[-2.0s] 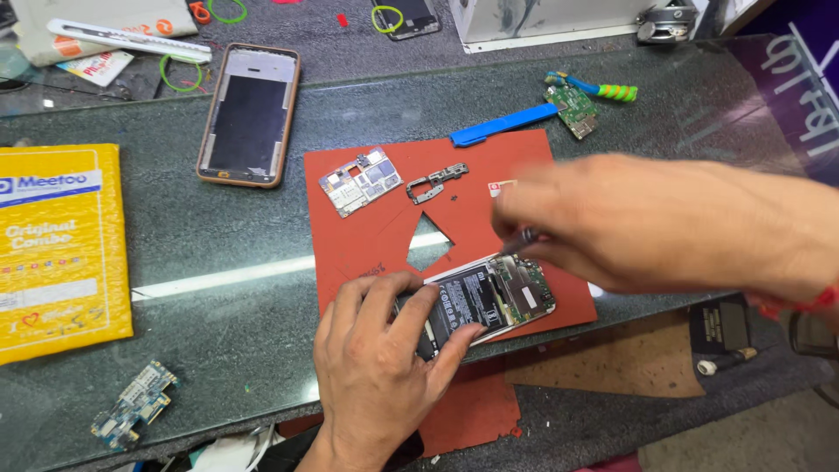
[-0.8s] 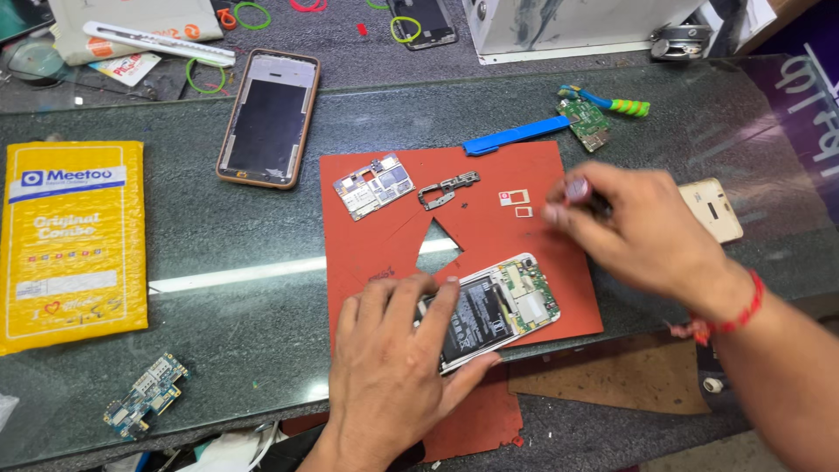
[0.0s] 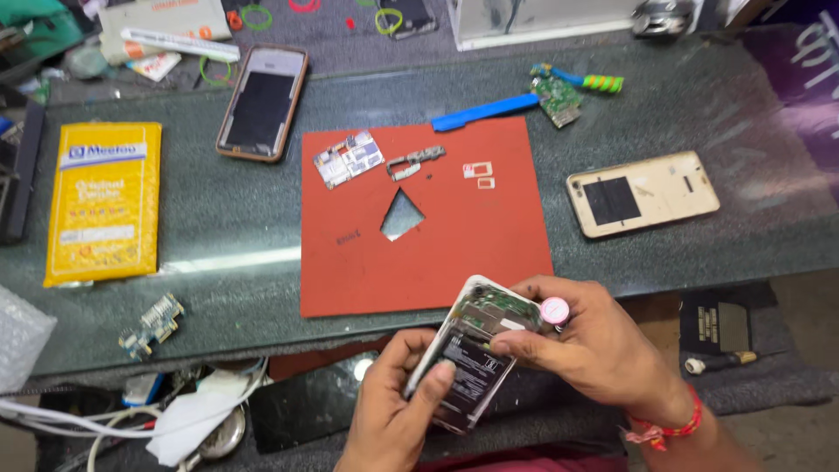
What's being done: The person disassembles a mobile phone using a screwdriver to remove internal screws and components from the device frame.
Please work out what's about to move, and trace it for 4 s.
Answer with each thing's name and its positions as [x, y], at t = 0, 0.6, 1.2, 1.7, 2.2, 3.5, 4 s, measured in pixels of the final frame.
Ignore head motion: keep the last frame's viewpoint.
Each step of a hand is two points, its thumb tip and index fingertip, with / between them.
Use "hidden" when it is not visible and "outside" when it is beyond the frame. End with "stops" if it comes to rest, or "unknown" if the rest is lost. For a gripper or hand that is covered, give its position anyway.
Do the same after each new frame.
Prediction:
opened white phone with exposed battery: [475, 354] [480, 374] [478, 372] [462, 377] [421, 373] [418, 369] [432, 369]
precision screwdriver with pink cap: [553, 313] [554, 357] [555, 387] [545, 364] [445, 147] [498, 332] [512, 331]
small black phone bracket: [416, 161] [416, 161] [416, 161] [416, 161] [408, 164] [420, 327] [432, 337]
left hand: [446, 366]/[453, 349] [464, 372]/[465, 364] [475, 378]/[462, 358] [452, 370]/[463, 352] [409, 342]/[425, 341] [399, 348]/[422, 342] [397, 353]/[425, 344]
right hand: [507, 354]/[499, 332] [507, 367]/[494, 357] [492, 377]/[491, 354] [486, 361]/[479, 332] [427, 148]/[422, 135] [453, 328]/[447, 314] [463, 330]/[461, 301]

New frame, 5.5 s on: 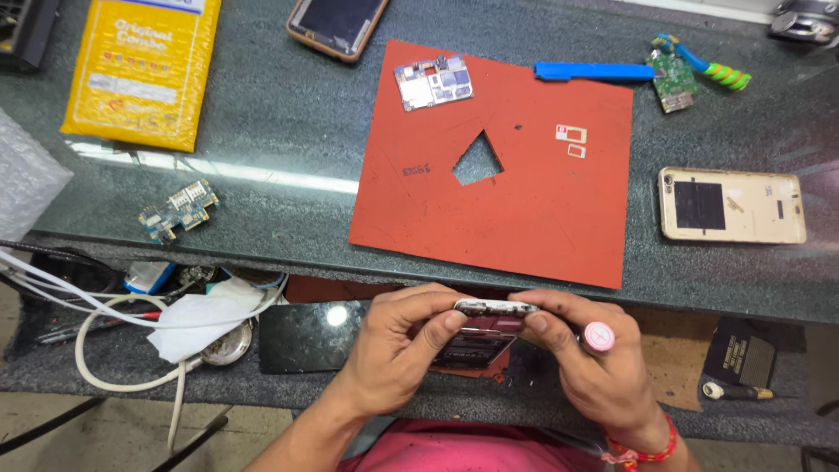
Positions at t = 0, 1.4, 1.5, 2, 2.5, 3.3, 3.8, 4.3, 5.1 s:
opened white phone with exposed battery: [485, 330] [509, 228] [509, 230] [467, 227] [457, 223] [525, 254] [529, 284] [538, 289] [522, 292]
precision screwdriver with pink cap: [598, 337] [604, 306] [597, 280] [591, 260] [585, 229] [604, 291] [642, 293] [625, 323] [625, 326]
small black phone bracket: [496, 311] [554, 226] [551, 214] [540, 228] [534, 221] hidden hidden hidden hidden
left hand: [461, 317]/[475, 307] [516, 211]/[520, 192] [505, 218]/[522, 191] [521, 265]/[521, 216] [524, 264]/[521, 222] [543, 263]/[538, 207] [541, 291]/[539, 270] [526, 300]/[520, 283] [509, 311]/[495, 292]
right hand: [531, 321]/[516, 304] [575, 271]/[567, 240] [563, 252]/[556, 222] [541, 256]/[540, 226] [544, 256]/[559, 193] [549, 281]/[545, 262] [563, 289]/[552, 266] [545, 305]/[543, 275] [543, 310]/[532, 275]

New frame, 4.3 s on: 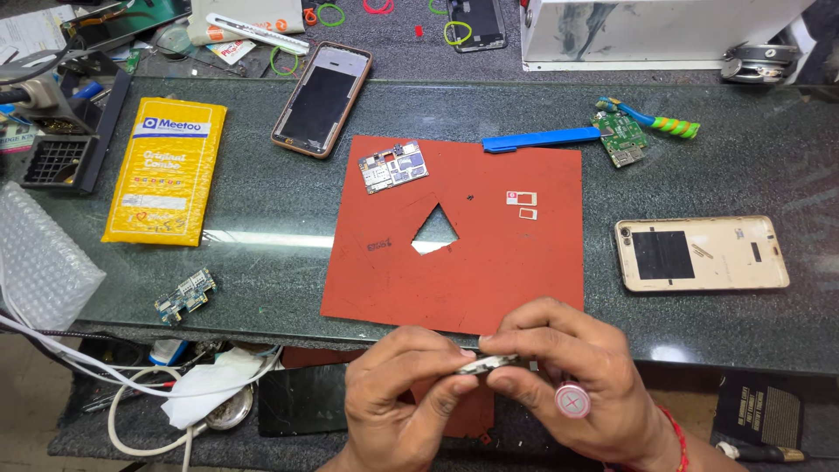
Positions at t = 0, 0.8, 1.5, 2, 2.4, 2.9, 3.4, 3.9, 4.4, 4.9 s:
opened white phone with exposed battery: [485, 366] [470, 369] [473, 380] [469, 382] [492, 383] [480, 377] [449, 311] [469, 317] [450, 297] [453, 300]
precision screwdriver with pink cap: [572, 399] [576, 401] [597, 388] [583, 437] [624, 397] [615, 385] [577, 313] [567, 301] [579, 287] [552, 339]
left hand: [473, 378]/[468, 360] [454, 389]/[442, 371] [446, 360]/[449, 347] [473, 394]/[466, 371] [451, 375]/[464, 366] [451, 369]/[461, 358] [500, 252]/[499, 250] [501, 281]/[495, 260] [513, 341]/[510, 277] [514, 368]/[512, 290]
right hand: [495, 381]/[488, 352] [497, 385]/[483, 351] [510, 367]/[497, 346] [500, 384]/[497, 368] [528, 367]/[521, 354] [524, 352]/[515, 337] [541, 283]/[539, 267] [547, 291]/[526, 279] [541, 295]/[554, 280] [548, 325]/[516, 265]

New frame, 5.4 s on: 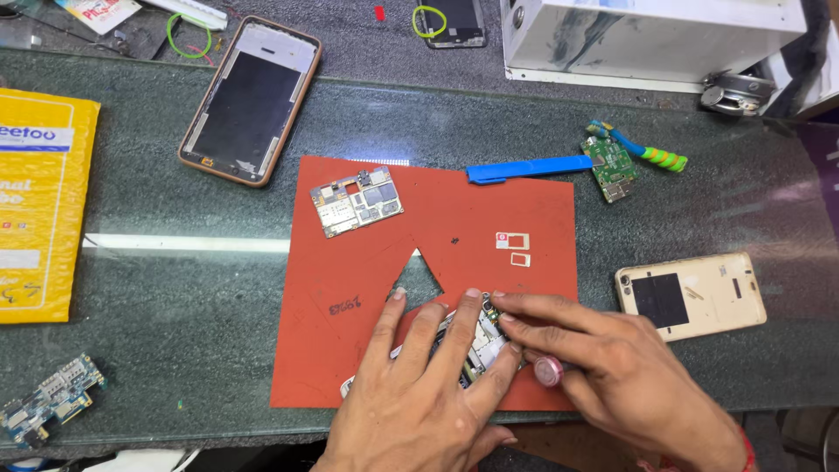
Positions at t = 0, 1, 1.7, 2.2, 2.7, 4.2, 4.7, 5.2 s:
opened white phone with exposed battery: [440, 362] [469, 377] [533, 422] [538, 452] [547, 436] [517, 441] [501, 436] [455, 382]
precision screwdriver with pink cap: [549, 371] [555, 370] [653, 424] outside outside [624, 443] [632, 431] [558, 387]
small black phone bracket: [499, 324] [518, 345] [539, 416] hidden hidden [528, 392] [522, 358] [517, 326]
left hand: [502, 442]/[506, 350] [494, 431]/[481, 326] [515, 431]/[514, 420] [542, 469]/[532, 441] [536, 450]/[532, 428] [503, 411]/[516, 406] [508, 388]/[512, 366] [519, 313]/[505, 295]
right hand: [544, 363]/[512, 329] [520, 383]/[526, 332] [564, 421]/[563, 401] [549, 464]/[558, 439] [563, 446]/[566, 423] [545, 390]/[537, 387] [548, 393]/[525, 371] [532, 346]/[530, 321]

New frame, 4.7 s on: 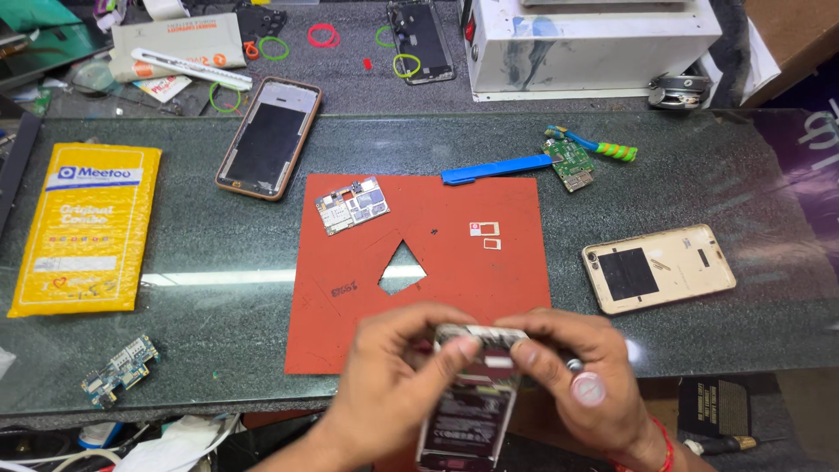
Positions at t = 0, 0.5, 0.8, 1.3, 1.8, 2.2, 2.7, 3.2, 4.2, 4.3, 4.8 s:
opened white phone with exposed battery: [472, 396] [436, 357] [439, 355] [433, 341] [430, 323] [406, 300] [396, 299] [386, 303] stops
precision screwdriver with pink cap: [586, 385] [527, 358] [525, 353] [523, 361] [516, 397] [498, 398] [508, 356] [505, 329] [501, 242] [456, 224] [453, 217]
small black phone bracket: [491, 331] [487, 305] [484, 291] [475, 292] [474, 302] [469, 298] [465, 289] [455, 300] [453, 303] [451, 304] [447, 298]
left hand: [472, 351]/[479, 337] [487, 294]/[478, 282] [467, 304]/[451, 287] [501, 408]/[483, 320] [434, 373]/[457, 328] [392, 356]/[427, 326] [461, 345]/[459, 325] [455, 338]/[441, 268] [454, 338]/[437, 273] stops
right hand: [512, 358]/[494, 343] [503, 323]/[499, 301] [502, 321]/[497, 303] [500, 329]/[497, 306] [497, 354]/[487, 328] [480, 353]/[470, 329] [482, 324]/[488, 297] [484, 338]/[471, 284] [501, 251]/[497, 244] [455, 235]/[455, 225] [443, 234]/[439, 227]

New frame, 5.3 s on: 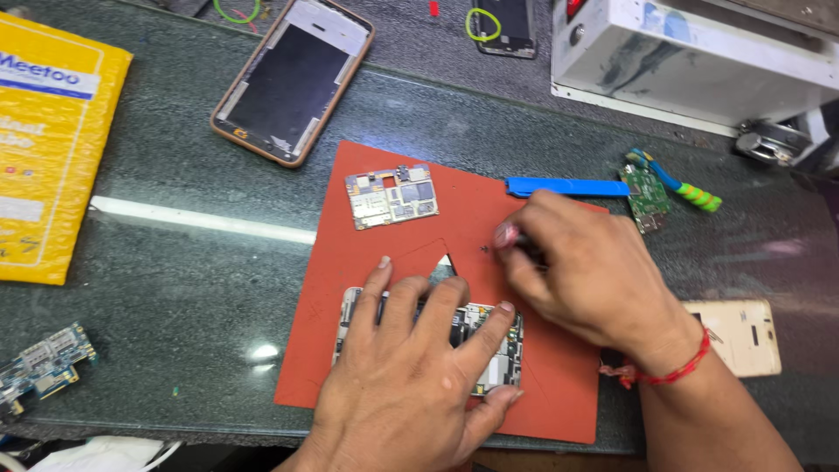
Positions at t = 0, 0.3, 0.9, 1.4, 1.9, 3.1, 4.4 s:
opened white phone with exposed battery: [430, 341] [431, 344] [428, 338] [426, 337] [435, 339] [449, 344] [437, 335]
precision screwdriver with pink cap: [511, 237] [549, 280] [526, 292] [529, 299] [649, 241] [608, 276] [569, 305]
right hand: [518, 255]/[523, 239] [548, 301]/[554, 292] [527, 313]/[529, 295] [532, 314]/[524, 296] [635, 235]/[605, 241] [575, 303]/[649, 236] [564, 318]/[584, 291]

